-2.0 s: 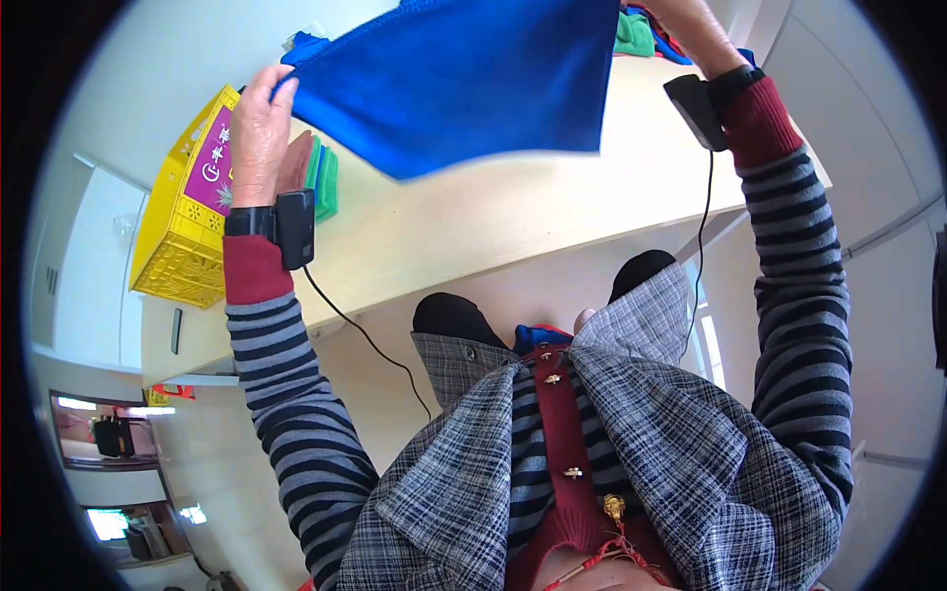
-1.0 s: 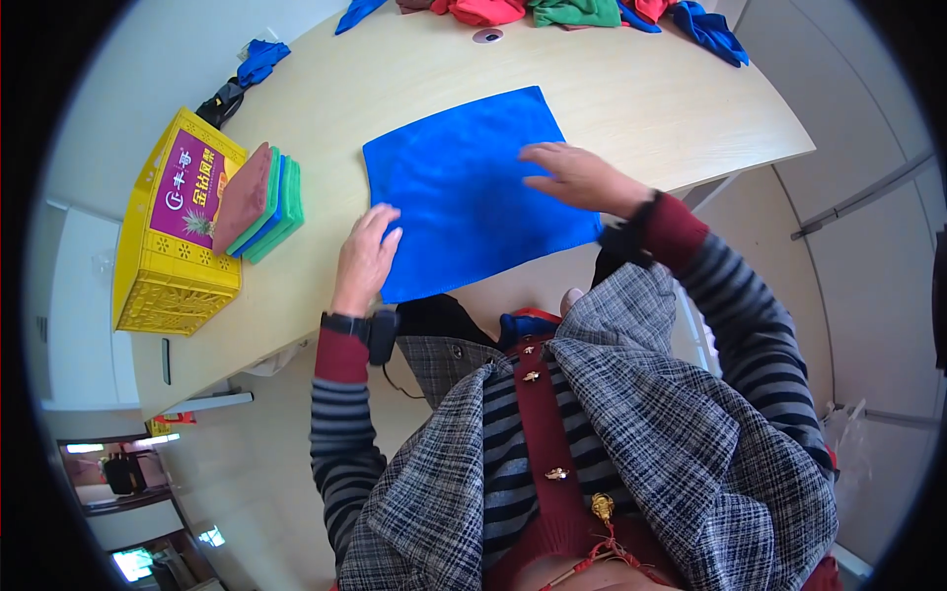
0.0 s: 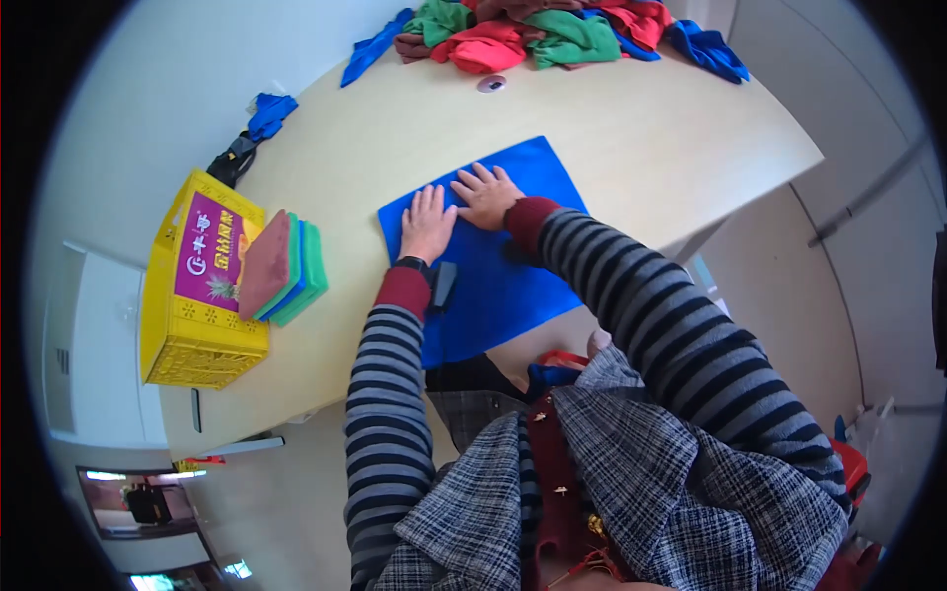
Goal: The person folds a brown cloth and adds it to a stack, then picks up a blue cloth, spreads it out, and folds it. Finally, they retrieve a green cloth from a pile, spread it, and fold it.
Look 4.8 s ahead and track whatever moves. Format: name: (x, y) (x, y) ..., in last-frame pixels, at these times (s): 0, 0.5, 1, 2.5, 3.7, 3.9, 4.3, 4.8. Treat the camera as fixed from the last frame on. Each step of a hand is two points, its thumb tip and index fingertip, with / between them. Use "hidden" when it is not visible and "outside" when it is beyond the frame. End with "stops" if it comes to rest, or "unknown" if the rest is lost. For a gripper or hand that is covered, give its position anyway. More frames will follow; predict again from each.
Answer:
blue cloth: (485, 259) (485, 259) (485, 259) (485, 259) (471, 245) (484, 239) (477, 248) (485, 264)
left hand: (457, 211)/(440, 185) (428, 205)/(404, 194) (475, 262)/(447, 236) (421, 356)/(411, 327) (378, 265)/(381, 269) (388, 259)/(389, 267) (396, 280)/(392, 291) (401, 297)/(393, 308)
right hand: (457, 211)/(455, 179) (530, 161)/(534, 136) (513, 250)/(507, 211) (609, 259)/(591, 223) (543, 182)/(546, 180) (548, 180)/(556, 176) (560, 200)/(567, 195) (571, 206)/(580, 206)

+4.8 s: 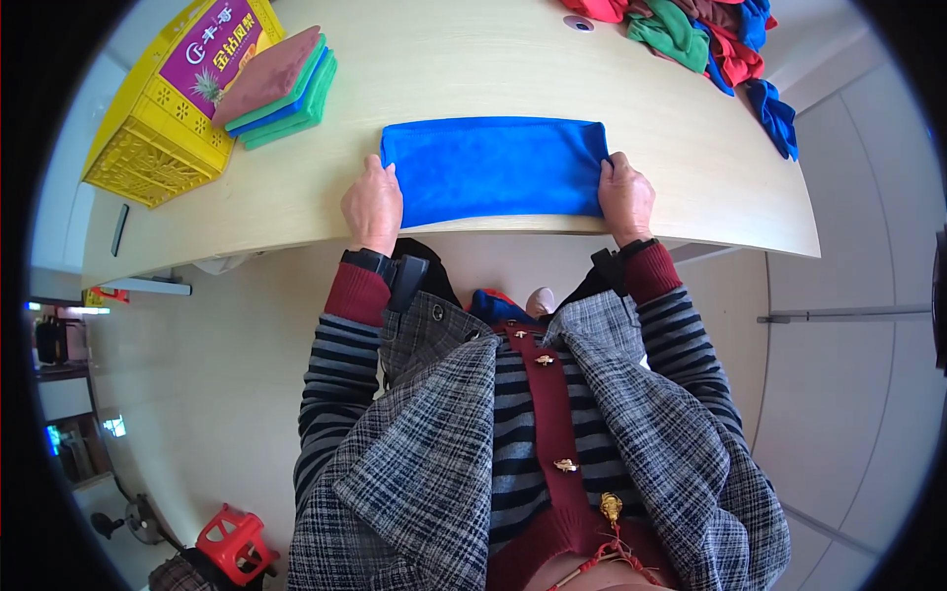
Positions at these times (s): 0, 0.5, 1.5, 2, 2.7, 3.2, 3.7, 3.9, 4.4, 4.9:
left hand: (392, 164)/(377, 171) (391, 162)/(376, 169) (445, 165)/(432, 130) (513, 223)/(521, 193) (522, 240)/(534, 215) (518, 233)/(525, 207) (436, 214)/(430, 208) (404, 206)/(396, 200) (399, 145)/(398, 127) (403, 233)/(392, 216)
right hand: (604, 160)/(610, 164) (609, 167)/(615, 171) (573, 158)/(589, 130) (518, 171)/(527, 140) (529, 166)/(541, 133) unknown

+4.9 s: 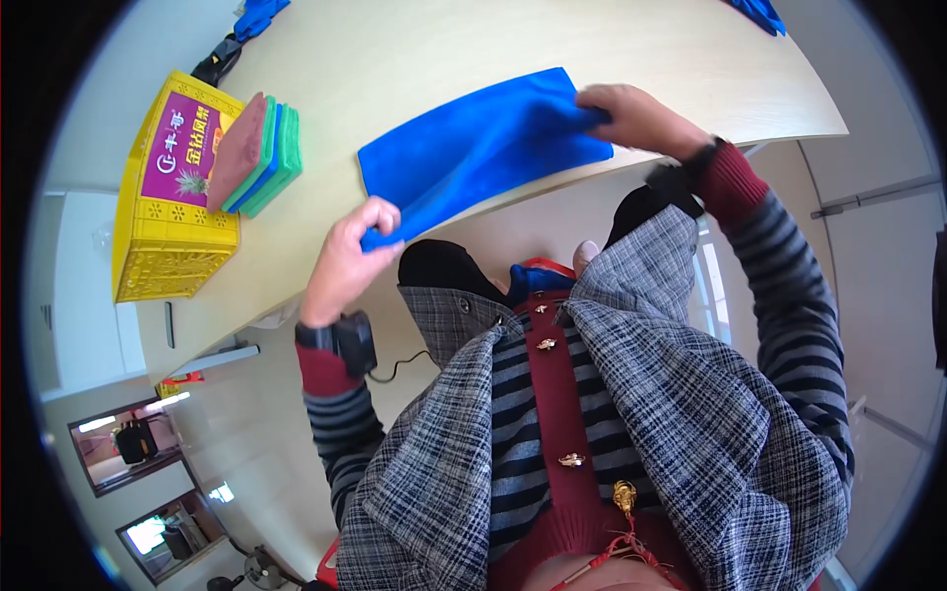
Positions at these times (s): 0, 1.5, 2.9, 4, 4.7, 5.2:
blue cloth: (476, 151) (465, 140) (456, 116) (458, 133) (429, 139) (429, 147)
left hand: (396, 244)/(378, 234) (285, 104)/(280, 92) (349, 181)/(344, 172) (348, 135)/(342, 129) (471, 85)/(466, 59) (405, 210)/(364, 209)
right hand: (595, 124)/(576, 104) outside (567, 74)/(562, 70) (478, 60)/(468, 41) (478, 219)/(488, 233) (445, 44)/(442, 26)

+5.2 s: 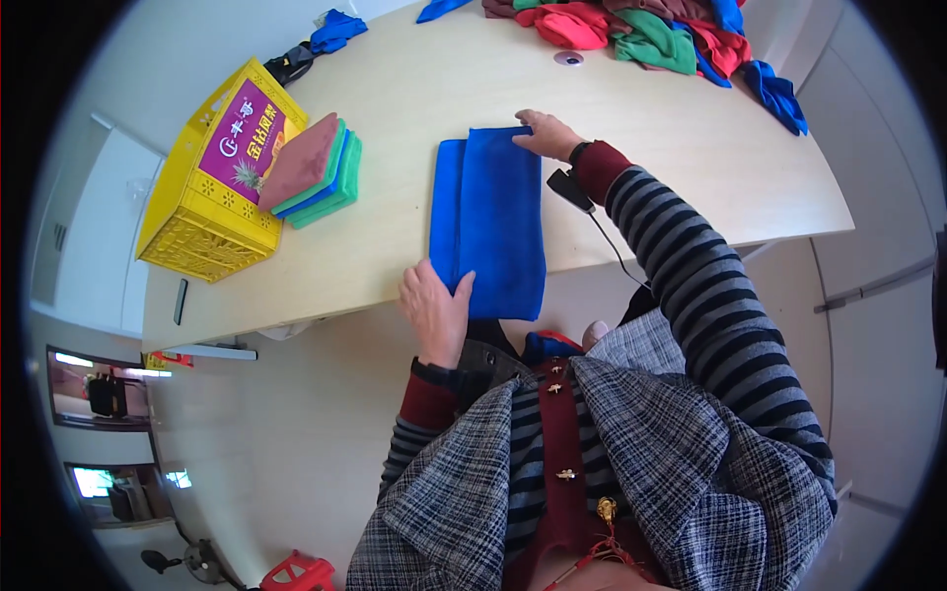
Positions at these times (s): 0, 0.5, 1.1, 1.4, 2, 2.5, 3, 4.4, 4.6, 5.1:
blue cloth: (490, 225) (490, 238) (539, 231) (535, 231) (530, 230) (527, 226) (525, 231) (523, 238) (527, 244) (524, 233)
left hand: (462, 273)/(429, 263) (436, 287)/(421, 287) (459, 231)/(445, 215) (449, 247)/(434, 233) (445, 245)/(432, 231) (429, 239)/(422, 232) (444, 270)/(416, 246) (436, 257)/(416, 231) (440, 258)/(421, 228) (493, 291)/(501, 265)
right hand: (518, 135)/(517, 116) (557, 162)/(552, 144) (630, 209)/(633, 201) (613, 187)/(615, 186) (609, 181)/(607, 177) (596, 166)/(596, 163) (612, 200)/(616, 200) (616, 213)/(626, 216) (618, 221)/(629, 212) (538, 262)/(540, 228)

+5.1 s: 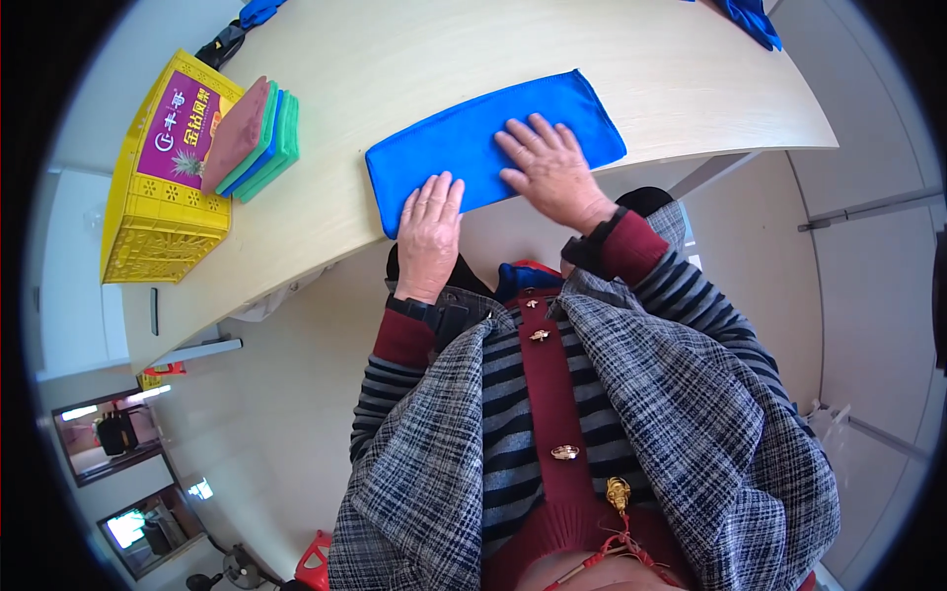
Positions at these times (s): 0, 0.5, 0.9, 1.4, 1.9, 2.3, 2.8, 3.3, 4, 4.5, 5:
blue cloth: (485, 148) (485, 148) (485, 148) (485, 148) (485, 148) (485, 148) (485, 148) (453, 144) (484, 116) (563, 100) (545, 106)
left hand: (457, 215)/(460, 183) (418, 222)/(422, 190) (393, 220)/(390, 194) (445, 153)/(427, 125) (408, 156)/(376, 134) (433, 155)/(410, 124) (409, 150)/(385, 128) (386, 162)/(364, 159) (407, 93)/(412, 91) (552, 71)/(538, 68) (552, 77)/(538, 76)
right hand: (504, 173)/(501, 134) (544, 142)/(548, 106) (534, 139)/(539, 104) (460, 144)/(460, 112) (541, 94)/(548, 66) (503, 119)/(503, 84) (505, 110)/(509, 78) (513, 107)/(519, 73) (465, 133)/(462, 100) (521, 188)/(515, 155) (525, 201)/(511, 170)

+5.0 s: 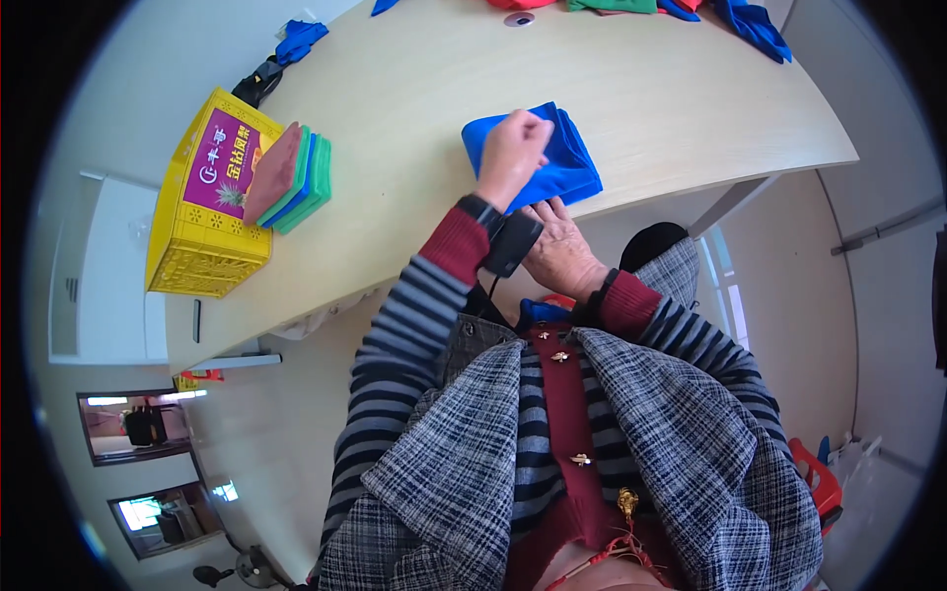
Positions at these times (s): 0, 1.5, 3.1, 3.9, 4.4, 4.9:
left hand: (547, 130)/(535, 129) (523, 205)/(498, 165) (527, 206)/(507, 165) (518, 213)/(498, 174) (509, 187)/(488, 152) (511, 185)/(487, 150)
right hand: (525, 252)/(512, 221) (533, 162)/(530, 125) unknown

